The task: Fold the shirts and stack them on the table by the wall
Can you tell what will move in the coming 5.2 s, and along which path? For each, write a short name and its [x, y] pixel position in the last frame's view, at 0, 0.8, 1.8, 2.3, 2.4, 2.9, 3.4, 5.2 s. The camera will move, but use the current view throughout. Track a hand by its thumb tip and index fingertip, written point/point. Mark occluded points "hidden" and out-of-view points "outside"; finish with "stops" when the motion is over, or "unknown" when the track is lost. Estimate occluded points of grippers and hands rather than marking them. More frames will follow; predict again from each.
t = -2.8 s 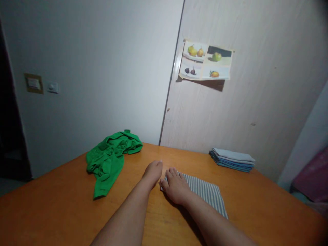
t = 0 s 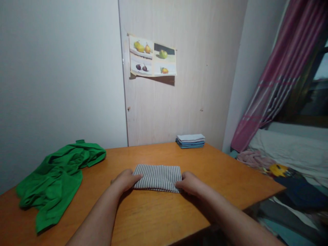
grey and white striped shirt: [157, 178] [159, 173] [191, 131] [192, 132] [191, 135] stops
left hand: [142, 175]/[135, 180] [144, 169]/[139, 170] unknown
right hand: [177, 186]/[180, 187] [181, 172]/[182, 167] [202, 130]/[203, 128] [201, 133]/[202, 131] [201, 134]/[202, 133] [202, 134]/[203, 132] [203, 134]/[202, 133] [175, 153]/[176, 156]

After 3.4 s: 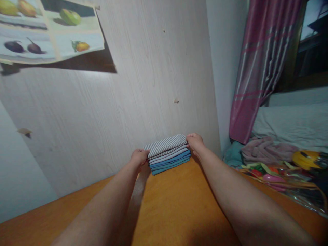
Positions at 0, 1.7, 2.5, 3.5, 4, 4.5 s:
right hand: [186, 139]/[186, 137] [136, 198]/[144, 198] [134, 220]/[138, 219] outside outside outside

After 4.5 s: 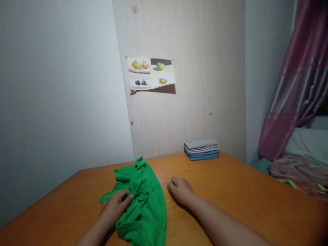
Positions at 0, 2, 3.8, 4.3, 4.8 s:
green shirt: [142, 203] [152, 202] [150, 205] [148, 206] [146, 206]
left hand: [134, 194]/[130, 198] [119, 182]/[114, 176] unknown

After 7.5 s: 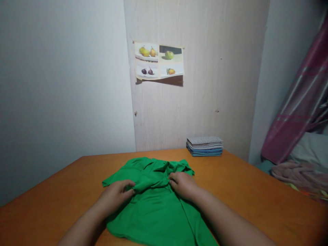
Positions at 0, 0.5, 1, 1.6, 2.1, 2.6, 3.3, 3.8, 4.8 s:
green shirt: [153, 197] [155, 202] [156, 202] [155, 204] [146, 204] [148, 201] [149, 207] [146, 207] [139, 204]
left hand: [135, 190]/[133, 190] [128, 171]/[124, 160] [134, 196]/[131, 193] [124, 184]/[121, 189] [128, 182]/[126, 186] [135, 184]/[135, 183] [111, 165]/[115, 165] [109, 169]/[100, 168] [127, 178]/[125, 176]
right hand: [171, 182]/[170, 183] [182, 163]/[182, 162] [168, 188]/[170, 172] [182, 162]/[183, 161] [166, 176]/[170, 181] [166, 174]/[168, 178] [172, 166]/[169, 164] [172, 189]/[171, 176] outside/[146, 242]

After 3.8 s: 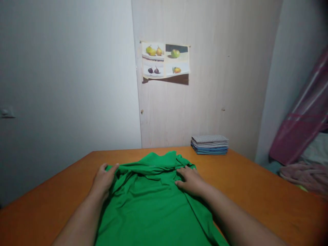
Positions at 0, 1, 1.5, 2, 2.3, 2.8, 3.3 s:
green shirt: [152, 198] [146, 195] [148, 192] [149, 181] [148, 178] [146, 176] [146, 177]
left hand: [118, 163]/[110, 162] [135, 172]/[133, 170] [137, 173]/[134, 170] [158, 195]/[159, 189] [163, 202]/[161, 187] [159, 195]/[158, 198] [156, 179]/[155, 186]
right hand: [177, 183]/[176, 171] outside/[154, 228] [161, 232]/[161, 229] [166, 188]/[164, 189] [166, 185]/[165, 185] [169, 185]/[165, 184] [158, 184]/[160, 189]

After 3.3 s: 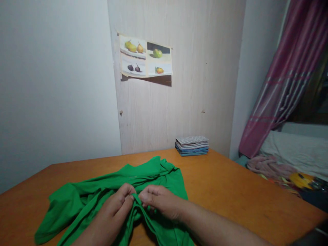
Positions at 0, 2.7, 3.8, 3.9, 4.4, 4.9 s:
green shirt: [123, 193] [145, 205] [157, 198] [155, 198] [150, 199] [146, 207]
left hand: [136, 195]/[135, 203] [83, 186]/[80, 185] unknown
right hand: [139, 201]/[141, 206] [191, 153]/[190, 158] [153, 203]/[154, 189] [156, 194]/[157, 188] [166, 167]/[167, 172] [166, 168]/[167, 169]

